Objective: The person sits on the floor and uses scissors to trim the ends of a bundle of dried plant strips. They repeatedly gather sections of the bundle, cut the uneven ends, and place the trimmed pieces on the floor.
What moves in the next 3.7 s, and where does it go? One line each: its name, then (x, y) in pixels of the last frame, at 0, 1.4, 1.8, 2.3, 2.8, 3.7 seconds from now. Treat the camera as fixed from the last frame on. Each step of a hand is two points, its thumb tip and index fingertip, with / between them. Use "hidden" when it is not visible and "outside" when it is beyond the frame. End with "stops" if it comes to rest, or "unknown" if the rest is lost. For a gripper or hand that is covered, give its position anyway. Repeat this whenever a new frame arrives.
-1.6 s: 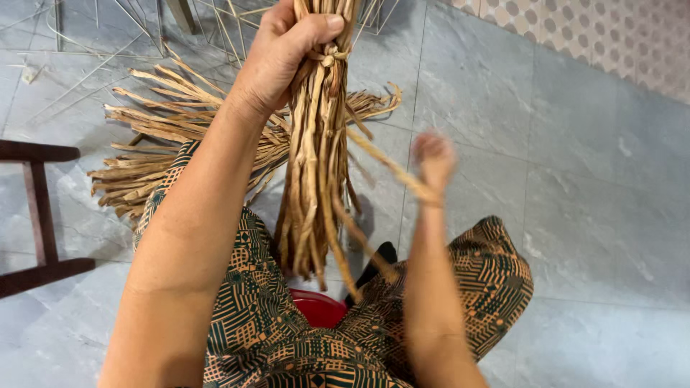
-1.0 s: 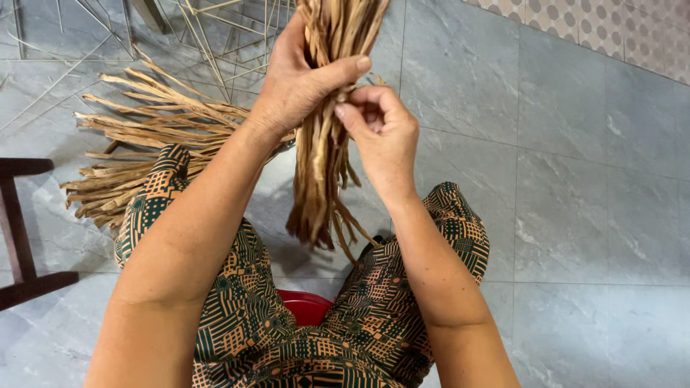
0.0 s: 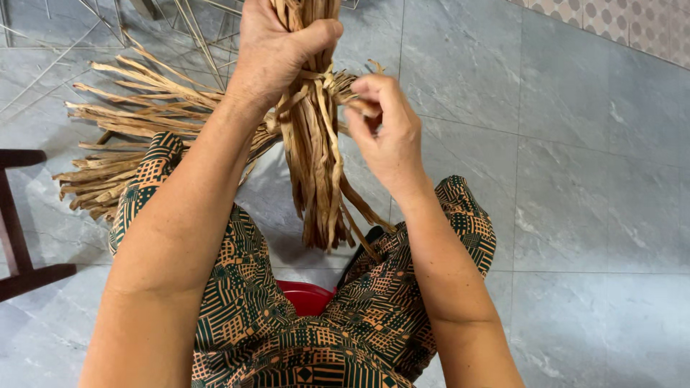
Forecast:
pale bundle of dried plant strips: (310, 119) (303, 129) (308, 132) (331, 126) (311, 112) (294, 104)
thin twisted tie strip: (321, 82) (348, 108) (364, 86) (380, 76) (339, 108) (335, 98)
left hand: (334, 28)/(317, 26) (343, 47)/(321, 11) (358, 66)/(343, 33) (365, 57)/(351, 32) (330, 42)/(322, 28) (306, 54)/(307, 31)
right hand: (352, 106)/(361, 93) (341, 124)/(350, 91) (370, 88)/(377, 86) (412, 87)/(394, 97) (365, 113)/(355, 135) (360, 95)/(366, 100)

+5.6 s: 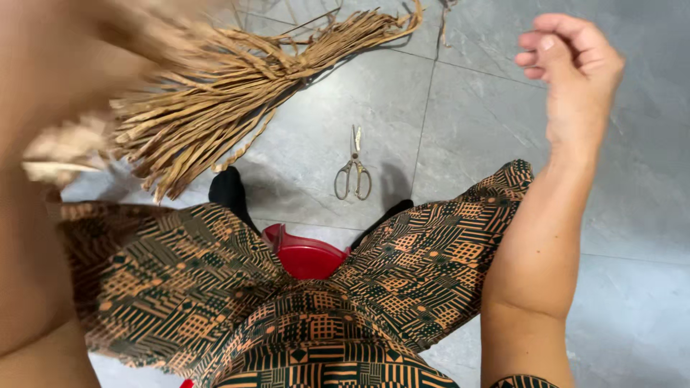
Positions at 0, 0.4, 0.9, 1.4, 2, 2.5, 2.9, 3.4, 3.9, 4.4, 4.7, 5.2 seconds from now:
pale bundle of dried plant strips: (129, 59) (226, 131) (224, 124) (255, 150) stops
brown bundle of dried plant strips: (243, 92) (243, 92) (243, 92) (234, 85) (187, 17) (216, 18) (287, 41) (290, 51) (281, 61) (287, 71) (299, 77) (314, 79)
wide crinkled tie strip: (293, 70) (293, 70) (293, 70) hidden hidden hidden hidden (313, 2) outside (324, 16) outside outside
left hand: (174, 74)/outside (326, 124)/(321, 102) (343, 131)/(331, 90) (280, 97)/(262, 67) outside outside outside outside outside outside outside (344, 1)/outside
right hand: (546, 34)/(539, 14) (502, 57)/(497, 35) (487, 97)/(486, 79) (478, 105)/(474, 85) (458, 78)/(454, 51) (371, 69)/(367, 50) (312, 55)/outside (373, 40)/(362, 29) (334, 50)/(327, 45) (333, 42)/(352, 35) (341, 44)/(331, 37) (350, 27)/outside

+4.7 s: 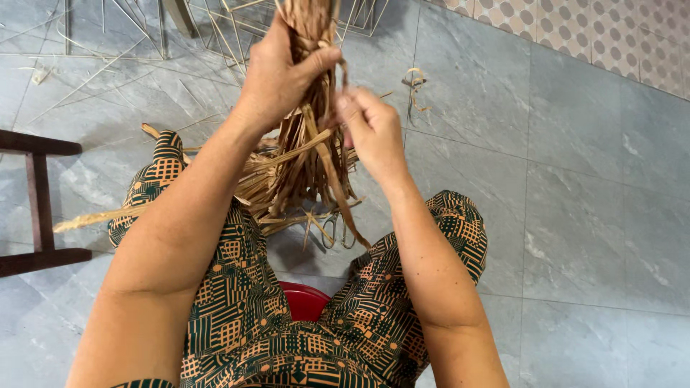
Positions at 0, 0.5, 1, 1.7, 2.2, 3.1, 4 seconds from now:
brown bundle of dried plant strips: (307, 124) (318, 126) (329, 124) (348, 120) (335, 124) (325, 122) (324, 127)
wide crinkled tie strip: (318, 45) (338, 56) (343, 63) (369, 78) (367, 96) (362, 94) (343, 112)
left hand: (336, 55)/(309, 22) (343, 73)/(320, 43) (326, 80)/(321, 49) (354, 98)/(342, 36) (345, 95)/(351, 41) (368, 59)/(354, 33) (371, 65)/(360, 41)
right hand: (341, 103)/(333, 98) (348, 91)/(355, 67) (355, 93)/(358, 74) (368, 81)/(376, 85) (379, 89)/(381, 90) (361, 112)/(359, 123) (354, 134)/(349, 130)

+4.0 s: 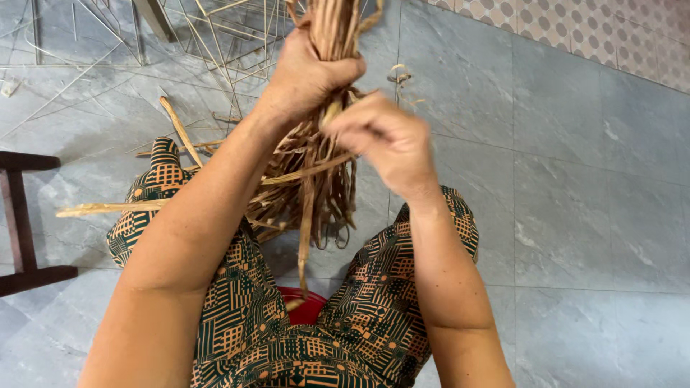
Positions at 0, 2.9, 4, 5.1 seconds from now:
brown bundle of dried plant strips: (315, 129) hidden (191, 123) (191, 123)
wide crinkled tie strip: (334, 113) (498, 143) (463, 103) (455, 125)
right hand: (345, 136)/(340, 132) (496, 111)/(503, 111) (490, 141)/(496, 136) (485, 148)/(489, 140)

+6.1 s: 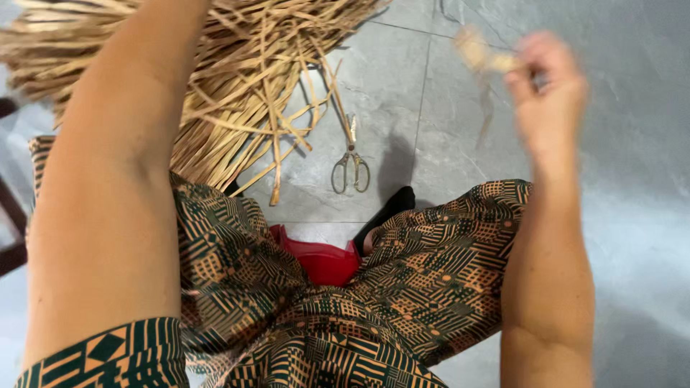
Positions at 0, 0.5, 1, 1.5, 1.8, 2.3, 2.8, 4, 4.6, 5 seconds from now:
wide crinkled tie strip: (480, 56) (449, 64) stops
small bunch of dried plant strips: hidden hidden hidden hidden (234, 101) (237, 65) (319, 96) (392, 103) (334, 54) (322, 32)
left hand: outside (271, 137)/(280, 119) (176, 92)/(156, 58) (244, 119)/(234, 104) (229, 119)/(220, 105) (251, 84)/(247, 86) (338, 121)/(347, 94) (396, 142)/(393, 134) (363, 46)/(367, 38) (358, 43)/(352, 43)
right hand: (509, 67)/(518, 47) (460, 87)/(460, 56) (456, 86)/(457, 56) (436, 104)/(432, 75) (437, 103)/(433, 75) (421, 102)/(416, 75) (354, 91)/(345, 49) (530, 4)/(497, 0) (400, 95)/(346, 84) (305, 140)/(309, 152)

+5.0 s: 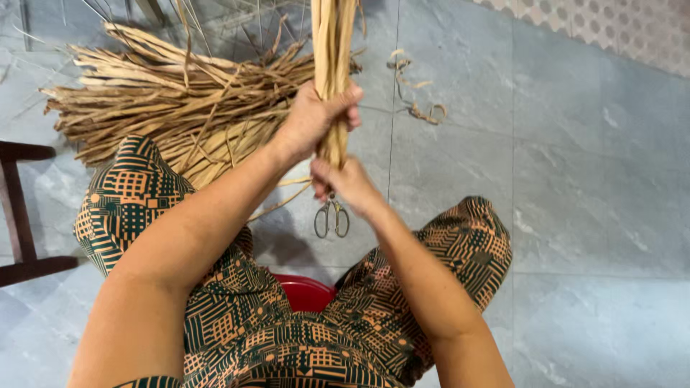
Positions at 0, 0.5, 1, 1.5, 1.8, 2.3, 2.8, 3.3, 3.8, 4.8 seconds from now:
small bunch of dried plant strips: (333, 86) (288, 91) (311, 115) (281, 116) (271, 98) (270, 97) (285, 105) (290, 107) (302, 122) (297, 117)
metal scissors: (331, 209) (331, 209) (331, 209) (331, 209) (330, 212) (342, 192) (436, 107) (439, 112) (433, 108) (388, 131)
left hand: (358, 91)/(354, 93) outside/(307, 18) (337, 103)/(341, 119) (315, 87)/(324, 97) (305, 75)/(304, 88) (303, 76)/(309, 77) (323, 91)/(329, 91) (328, 100)/(336, 97) (340, 128)/(347, 129) (329, 91)/(340, 99)
right hand: (315, 164)/(317, 176) (286, 239)/(288, 246) (361, 132)/(351, 98) (328, 198)/(332, 194) (326, 231)/(338, 219) (343, 191)/(345, 193) (414, 149)/(427, 116) (404, 162)/(424, 127) (396, 153)/(420, 116) (370, 180)/(391, 145)

